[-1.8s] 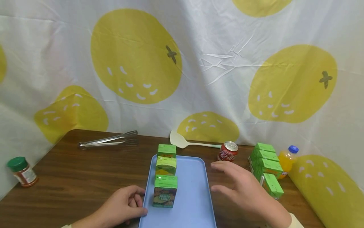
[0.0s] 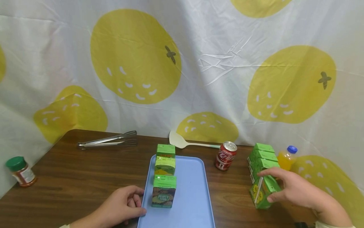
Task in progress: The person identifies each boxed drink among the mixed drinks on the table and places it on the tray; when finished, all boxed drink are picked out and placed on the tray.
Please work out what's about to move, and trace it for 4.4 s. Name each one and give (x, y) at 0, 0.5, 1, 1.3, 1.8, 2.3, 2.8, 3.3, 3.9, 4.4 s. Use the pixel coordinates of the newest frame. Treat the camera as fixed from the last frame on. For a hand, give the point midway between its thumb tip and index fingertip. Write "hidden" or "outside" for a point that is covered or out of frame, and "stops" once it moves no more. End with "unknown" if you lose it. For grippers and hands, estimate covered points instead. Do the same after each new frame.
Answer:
green juice box: (264, 193) (265, 192) (265, 192) (264, 191) (259, 189) (258, 190) (256, 191) (256, 191) (252, 188) (247, 186)
right hand: (260, 182) (260, 182) (261, 182) (260, 182) (254, 178) (255, 182) (255, 184) (252, 182) (248, 179) (244, 178)

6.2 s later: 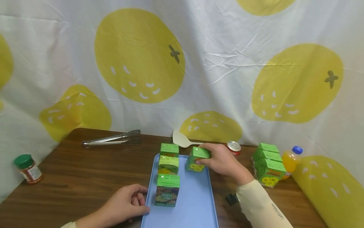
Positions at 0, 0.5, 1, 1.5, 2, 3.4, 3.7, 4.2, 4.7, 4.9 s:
right hand: (197, 154) (194, 150) (195, 149) (211, 150) (241, 155) (264, 165) (265, 166) (266, 167) stops

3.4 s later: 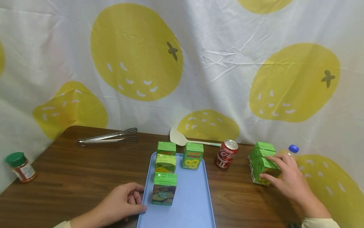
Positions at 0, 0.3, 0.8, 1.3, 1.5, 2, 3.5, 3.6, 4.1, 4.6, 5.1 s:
green juice box: (266, 172) (266, 173) (267, 173) (269, 174) (269, 174) (262, 173) (212, 167) (209, 167) (198, 166) (194, 170) (193, 169)
right hand: (261, 164) (261, 165) (263, 166) (264, 166) (264, 166) (260, 164) (212, 159) (208, 159) (198, 159) (193, 162) (193, 160)

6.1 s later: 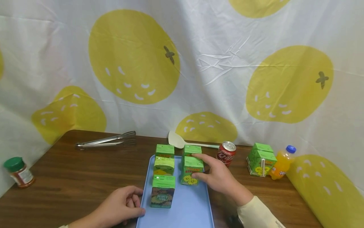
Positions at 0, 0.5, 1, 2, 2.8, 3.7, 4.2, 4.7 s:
right hand: (193, 162) (200, 162) (214, 155) (243, 150) (251, 154) (259, 154) (259, 155) (258, 158)

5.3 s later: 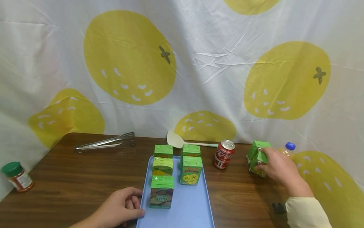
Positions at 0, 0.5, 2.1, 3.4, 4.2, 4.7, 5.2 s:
green juice box: (259, 163) (259, 164) (227, 173) (199, 186) (198, 185) (196, 186) (195, 187)
right hand: (256, 158) (257, 157) (226, 165) (199, 180) (196, 178) stops

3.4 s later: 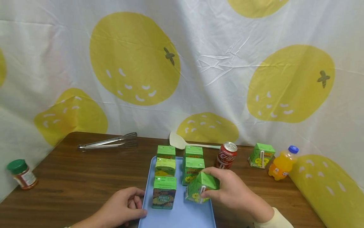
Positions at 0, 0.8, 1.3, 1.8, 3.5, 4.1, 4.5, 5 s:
right hand: (201, 182) (199, 179) (197, 179) (197, 179) (243, 150) (247, 151) (249, 151) (252, 150)

